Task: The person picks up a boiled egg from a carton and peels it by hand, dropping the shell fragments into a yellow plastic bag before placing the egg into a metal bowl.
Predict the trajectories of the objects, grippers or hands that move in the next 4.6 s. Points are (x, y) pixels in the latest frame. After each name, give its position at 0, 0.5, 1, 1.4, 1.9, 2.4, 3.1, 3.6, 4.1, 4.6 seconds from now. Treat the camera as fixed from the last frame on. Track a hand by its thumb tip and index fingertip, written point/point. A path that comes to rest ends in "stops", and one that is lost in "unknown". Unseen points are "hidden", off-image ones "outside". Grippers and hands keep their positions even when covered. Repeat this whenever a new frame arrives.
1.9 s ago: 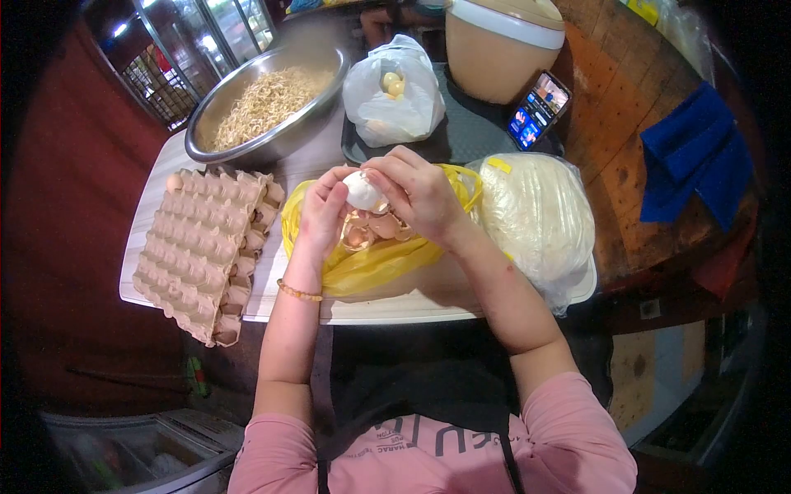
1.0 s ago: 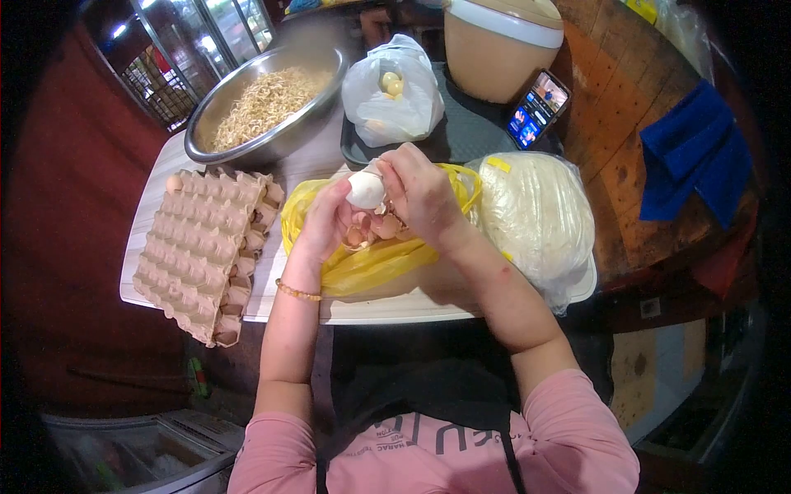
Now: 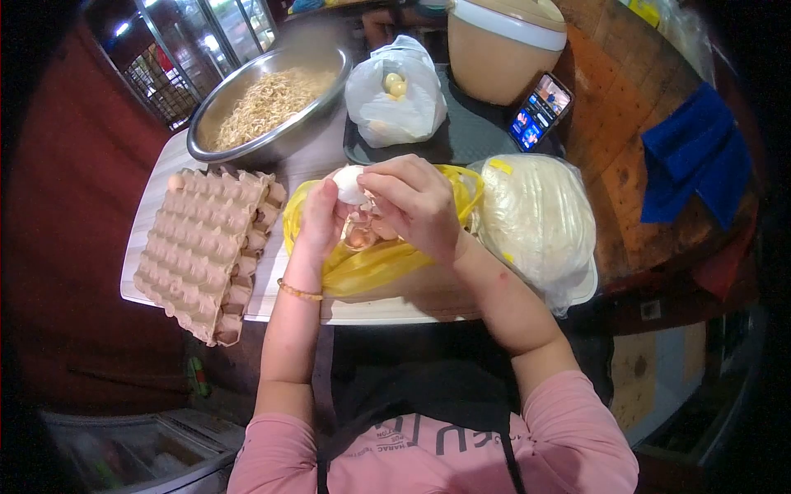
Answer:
partly peeled boiled egg: (350, 185) (358, 184) (365, 189) (363, 185) (364, 190) (371, 189) (358, 180) (372, 180) stops
left hand: (323, 174)/(358, 166) (344, 184)/(362, 161) (350, 182)/(368, 171) (345, 176)/(367, 169) (344, 179)/(368, 175) (361, 186)/(374, 167) (348, 189)/(350, 152) (373, 193)/(367, 157) stops
right hand: (373, 188)/(367, 172) (372, 176)/(366, 152) (376, 173)/(369, 163) (378, 170)/(376, 156) (372, 177)/(368, 160) (387, 164)/(388, 161) (386, 165)/(388, 160) (382, 164)/(377, 157) (386, 170)/(387, 162) (397, 154)/(393, 154)

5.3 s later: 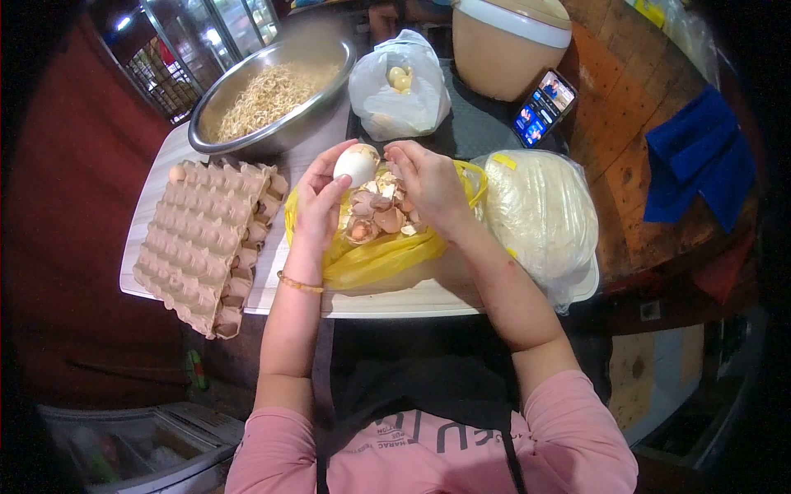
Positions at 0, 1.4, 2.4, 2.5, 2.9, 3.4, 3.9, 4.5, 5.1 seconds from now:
partly peeled boiled egg: (357, 164) (376, 181) (362, 162) (364, 163) (368, 168) (374, 181) (365, 171) (364, 177) (369, 178)
left hand: (354, 176)/(352, 141) (364, 184)/(361, 136) (344, 162)/(359, 143) (349, 165)/(360, 147) (357, 166)/(367, 152) (355, 167)/(376, 166) (352, 162)/(362, 158) (358, 165)/(361, 169) (365, 167)/(365, 171)
right hand: (395, 149)/(393, 141) (408, 141)/(413, 143) (382, 166)/(383, 141) (385, 165)/(384, 142) (391, 164)/(393, 151) (385, 168)/(391, 155) (379, 171)/(385, 154) (382, 170)/(386, 161) (389, 167)/(390, 163)

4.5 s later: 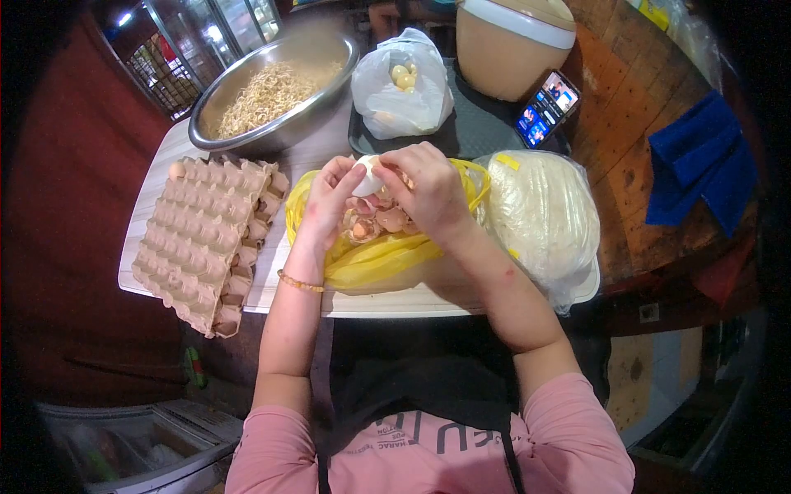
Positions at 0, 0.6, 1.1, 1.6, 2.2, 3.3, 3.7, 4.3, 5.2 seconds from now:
brown boiled egg: (177, 169) (177, 169) (177, 169) (177, 169) (177, 169) (177, 169) hidden hidden (302, 275)
left hand: (361, 164)/(364, 167) (368, 166)/(368, 169) (368, 168)/(369, 169) (363, 165)/(370, 164) (362, 164)/(372, 162) (415, 58)/(397, 42) outside/(386, 33) (188, 161)/(172, 160) (308, 281)/(290, 252)
right hand: (385, 168)/(390, 159) (392, 165)/(394, 162) (387, 167)/(394, 169) (402, 152)/(405, 148) (394, 156)/(398, 158) (384, 182)/(388, 168) (374, 193)/(382, 185) (392, 180)/(383, 161) (367, 190)/(370, 172)

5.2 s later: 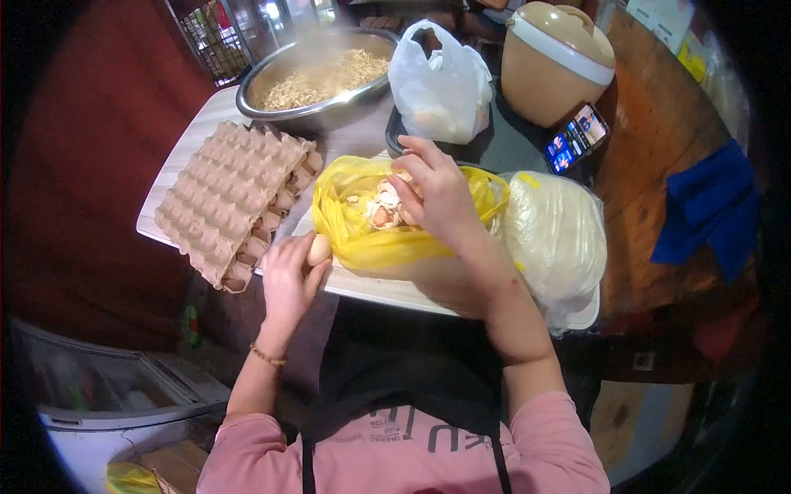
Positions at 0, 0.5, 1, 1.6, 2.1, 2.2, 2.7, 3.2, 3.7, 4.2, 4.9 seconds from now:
brown boiled egg: (318, 249) (401, 170) (407, 168) (395, 168) (396, 169) (396, 169) (400, 169) (392, 166) stops
left hand: (324, 254)/(312, 224) (391, 161)/(410, 160) (397, 155)/(416, 162) (392, 159)/(408, 156) (385, 154)/(405, 149) (388, 153)/(406, 149) (389, 155)/(405, 155) (385, 152)/(400, 155) (382, 148)/(394, 145) (380, 148)/(395, 149) (386, 152)/(395, 148)
right hand: (395, 179)/(400, 163) (395, 192)/(397, 138) (403, 176)/(405, 137) (395, 178)/(395, 137) (404, 168)/(397, 134) (405, 167)/(397, 135) (417, 157)/(410, 140) (407, 171)/(414, 164) (404, 175)/(410, 164) (407, 169)/(410, 158) (402, 176)/(408, 163)

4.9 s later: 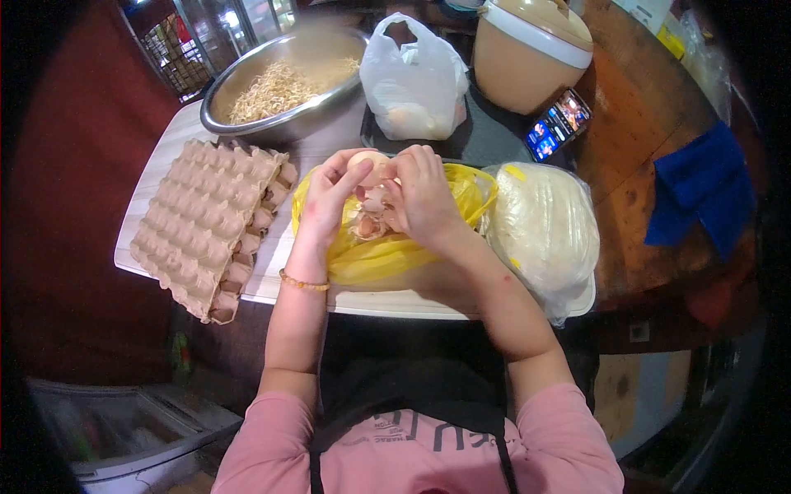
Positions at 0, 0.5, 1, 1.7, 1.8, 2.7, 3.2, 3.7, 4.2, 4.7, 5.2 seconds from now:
brown boiled egg: (368, 168) (364, 161) (359, 162) (380, 173) (381, 173) (384, 171) (379, 170) (391, 180) stops
left hand: (366, 160)/(375, 153) (349, 151)/(362, 148) (340, 146)/(356, 149) (365, 162)/(376, 157) (368, 164)/(376, 158) (366, 162)/(378, 154) (354, 159)/(376, 152) (382, 170)/(390, 164) stops
right hand: (386, 183)/(391, 169) (386, 185)/(391, 173) (388, 186)/(393, 176) (400, 163)/(396, 154) (399, 163)/(396, 154) (415, 156)/(421, 157) (403, 162)/(402, 153) (404, 161)/(399, 155) (407, 161)/(407, 157) (407, 158)/(404, 156) (416, 152)/(410, 155)

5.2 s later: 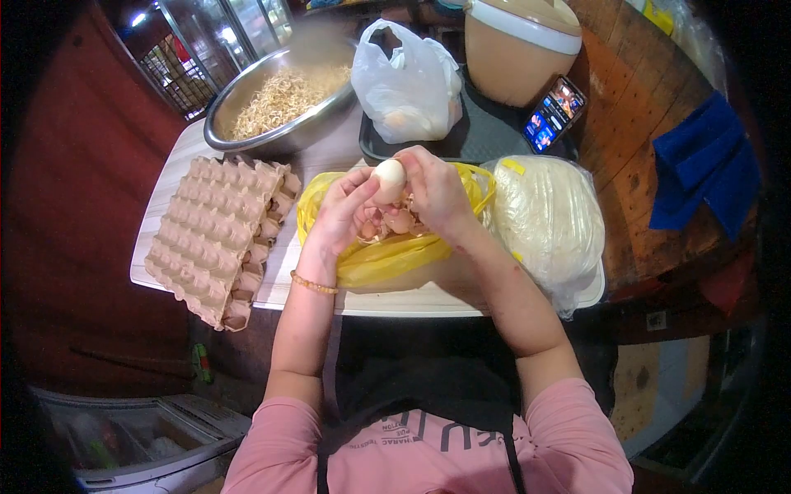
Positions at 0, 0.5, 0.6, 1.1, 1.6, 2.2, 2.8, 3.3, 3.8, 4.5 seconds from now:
brown boiled egg: (388, 180) (382, 179) (378, 178) (362, 172) (380, 178) (386, 172) (375, 178) (361, 172) (369, 161) (385, 181)
left hand: (372, 174)/(387, 168) (363, 169)/(385, 160) (365, 171)/(384, 159) (348, 174)/(364, 154) (384, 186)/(373, 166) (371, 175)/(376, 156) (377, 182)/(382, 160) (351, 181)/(363, 145) (368, 178)/(361, 144) (386, 179)/(382, 159)
right hand: (407, 154)/(402, 157) (411, 150)/(409, 153) (412, 150)/(411, 152) (399, 160)/(402, 156) (394, 166)/(392, 161) (415, 152)/(416, 149) (418, 150)/(418, 147) (422, 149)/(426, 151) (400, 157)/(399, 151) (395, 168)/(394, 159)

